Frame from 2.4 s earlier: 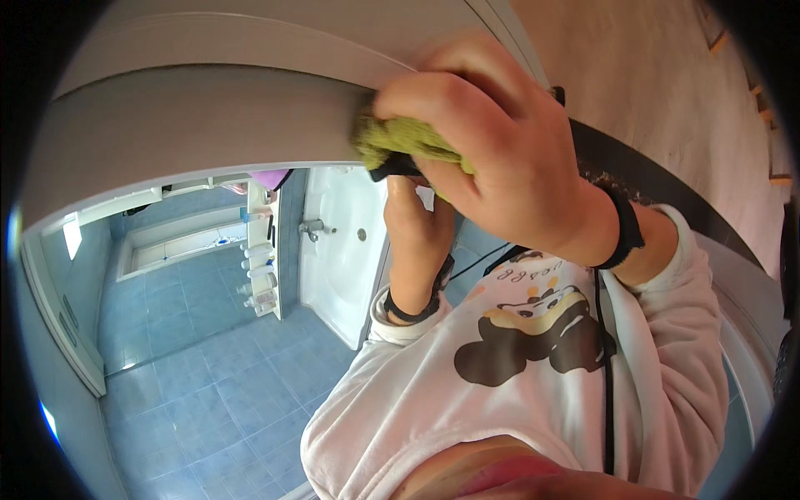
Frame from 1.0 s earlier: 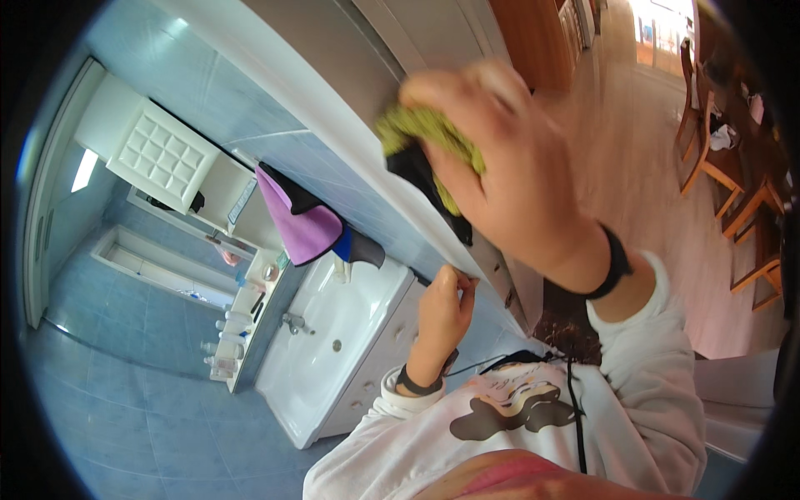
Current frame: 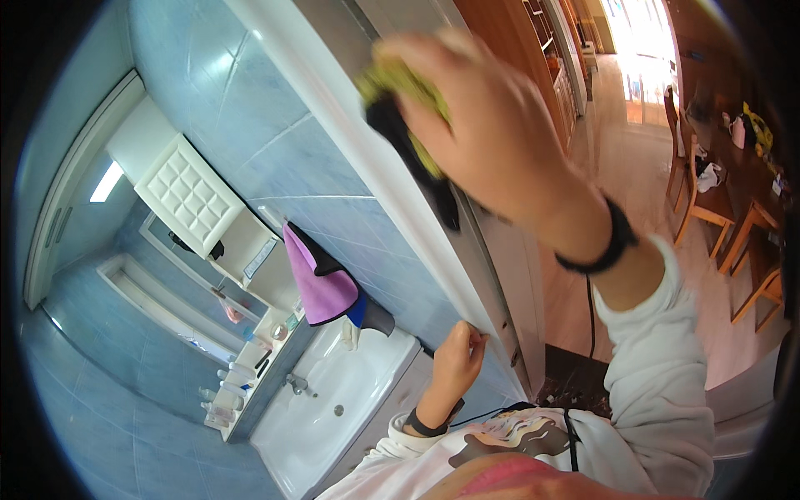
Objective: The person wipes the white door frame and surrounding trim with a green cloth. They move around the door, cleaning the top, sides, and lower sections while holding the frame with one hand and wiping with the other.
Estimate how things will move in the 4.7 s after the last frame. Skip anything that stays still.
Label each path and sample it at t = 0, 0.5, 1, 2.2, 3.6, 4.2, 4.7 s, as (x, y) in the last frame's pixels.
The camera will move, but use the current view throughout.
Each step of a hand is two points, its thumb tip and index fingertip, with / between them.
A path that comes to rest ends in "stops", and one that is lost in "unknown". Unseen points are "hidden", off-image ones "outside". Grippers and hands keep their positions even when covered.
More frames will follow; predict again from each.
green and black cleaning cloth: (402, 112) (405, 123) (505, 334) (535, 373) (563, 368) (557, 374) (550, 375)
left hand: (485, 338)/(472, 337) (484, 339)/(473, 340) (471, 347)/(468, 341) (478, 331)/(458, 327) (567, 332)/(566, 326) (558, 338)/(567, 339) (558, 340)/(560, 341)
right hand: (414, 99)/(396, 59) (349, 6)/outside (502, 332)/(501, 316) (491, 362)/(494, 346) (557, 376)/(569, 360) (550, 385)/(561, 365) (548, 389)/(559, 364)

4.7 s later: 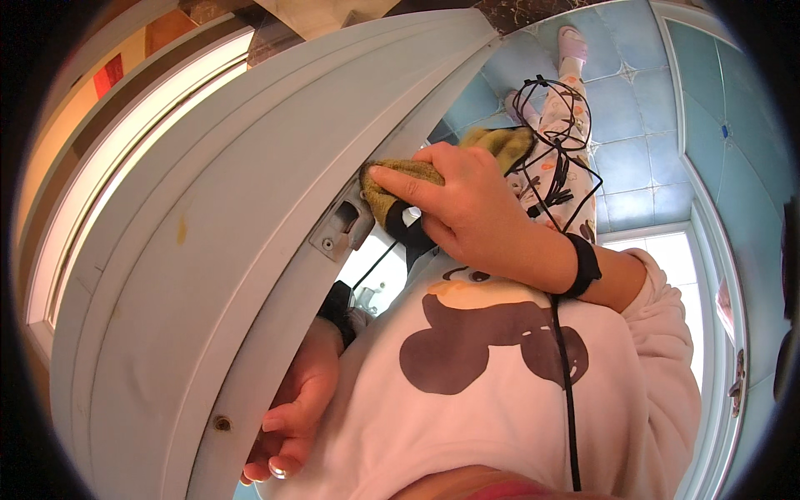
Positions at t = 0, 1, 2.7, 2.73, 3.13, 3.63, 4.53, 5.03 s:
green and black cleaning cloth: (402, 187) (400, 183) (448, 123) (447, 127) (416, 164) (419, 134) (395, 168) (419, 156)
left hand: (264, 425)/(266, 471) (271, 442)/(277, 482) (281, 451)/(299, 494) (283, 452)/(301, 494) (294, 449)/(309, 482) (283, 451)/(299, 494) (288, 442)/(302, 483) (297, 444)/(313, 472)
right hand: (437, 191)/(384, 162) (436, 188)/(382, 158) (446, 153)/(424, 119) (444, 157)/(418, 124) (442, 178)/(410, 152) (435, 164)/(413, 133) (417, 193)/(393, 161) (440, 178)/(396, 151)

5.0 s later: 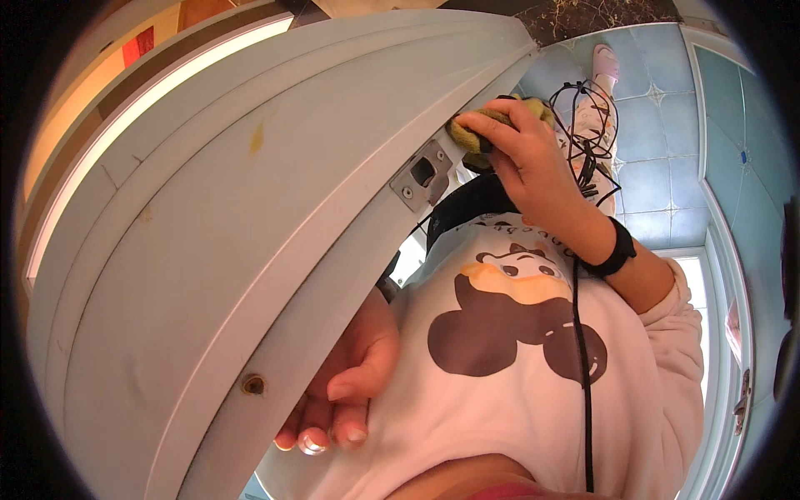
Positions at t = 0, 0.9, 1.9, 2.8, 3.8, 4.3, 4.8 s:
green and black cleaning cloth: (478, 131) (480, 132) (466, 145) (477, 136) (434, 195) (416, 202) (442, 173)
left hand: (334, 390)/(349, 424) (342, 401)/(359, 443) (342, 398)/(357, 445) (338, 391)/(352, 419) (323, 393)/(335, 423) (313, 389)/(322, 411) (334, 423)/(349, 446)
right hand: (493, 154)/(458, 123) (495, 148)/(462, 119) (495, 161)/(458, 135) (498, 163)/(461, 132) (467, 202)/(407, 174) (464, 211)/(404, 188) (479, 182)/(424, 169)

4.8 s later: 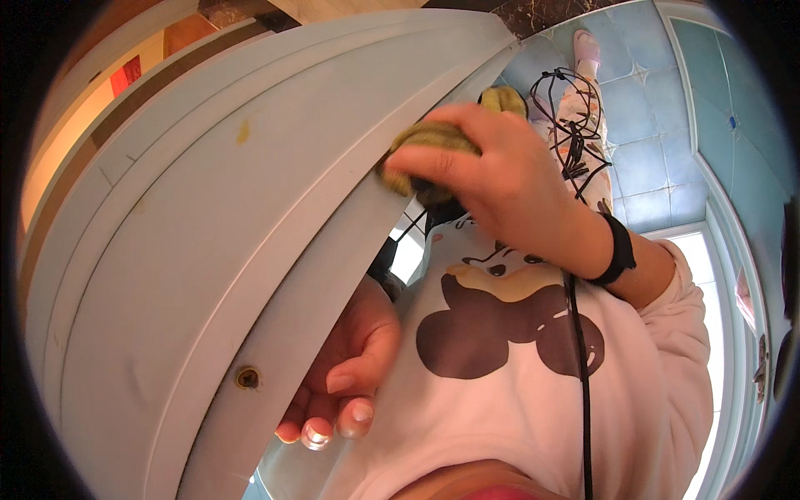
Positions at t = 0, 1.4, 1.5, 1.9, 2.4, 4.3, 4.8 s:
green and black cleaning cloth: (425, 156) (480, 93) (484, 94) (482, 86) (463, 112) (484, 95) (492, 84)
left hand: (336, 393)/(350, 412) (328, 374)/(340, 390) (326, 376)/(340, 393) (319, 375)/(331, 394) (320, 376)/(334, 397) unknown
right hand: (461, 163)/(407, 153) (484, 125)/(455, 105) (486, 115)/(460, 96) (475, 108)/(456, 89) (469, 127)/(445, 109) (484, 110)/(468, 91) (489, 96)/(472, 80)

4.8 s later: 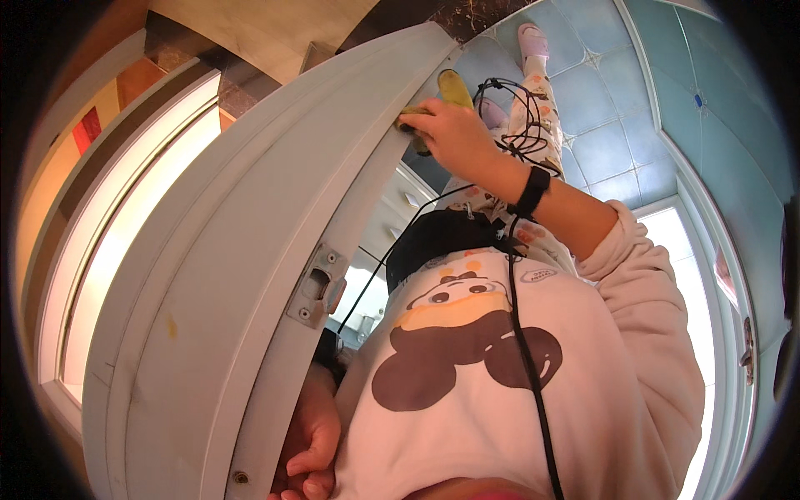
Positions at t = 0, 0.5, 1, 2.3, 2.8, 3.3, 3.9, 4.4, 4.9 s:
green and black cleaning cloth: (425, 119) (414, 134) (390, 183) (407, 199) (453, 146) (436, 118) (439, 102) (431, 110) (442, 92)
right hand: (423, 132)/(403, 118) (420, 158)/(399, 143) (407, 190)/(375, 179) (417, 186)/(379, 169) (460, 128)/(445, 117) (429, 123)/(418, 110) (432, 103)/(417, 91) (435, 120)/(419, 107) (437, 94)/(423, 83)

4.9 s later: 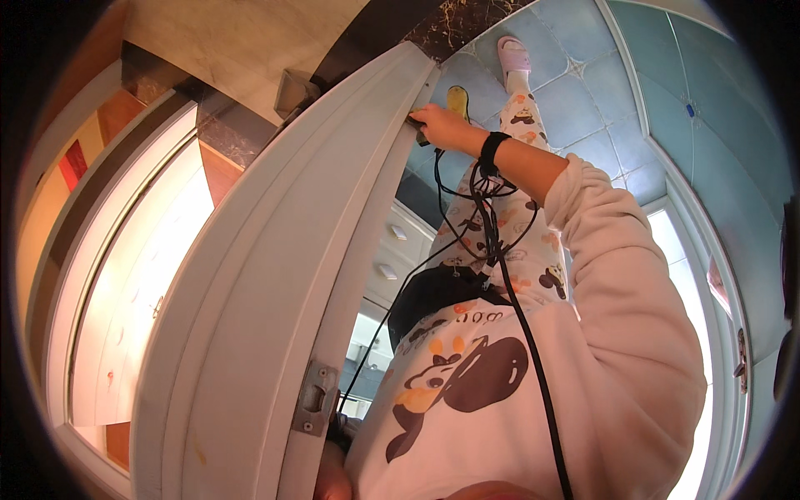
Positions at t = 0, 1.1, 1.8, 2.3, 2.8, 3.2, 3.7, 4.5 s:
green and black cleaning cloth: (428, 125) (429, 111) (521, 171) (743, 286) hidden hidden hidden hidden
left hand: (286, 477)/(286, 497) (297, 449)/(295, 479) (522, 368)/(540, 376) (614, 415)/(632, 419) unknown
right hand: (423, 129)/(408, 116) (433, 115)/(419, 103) (538, 187)/(527, 125) (746, 310)/(775, 252) unknown

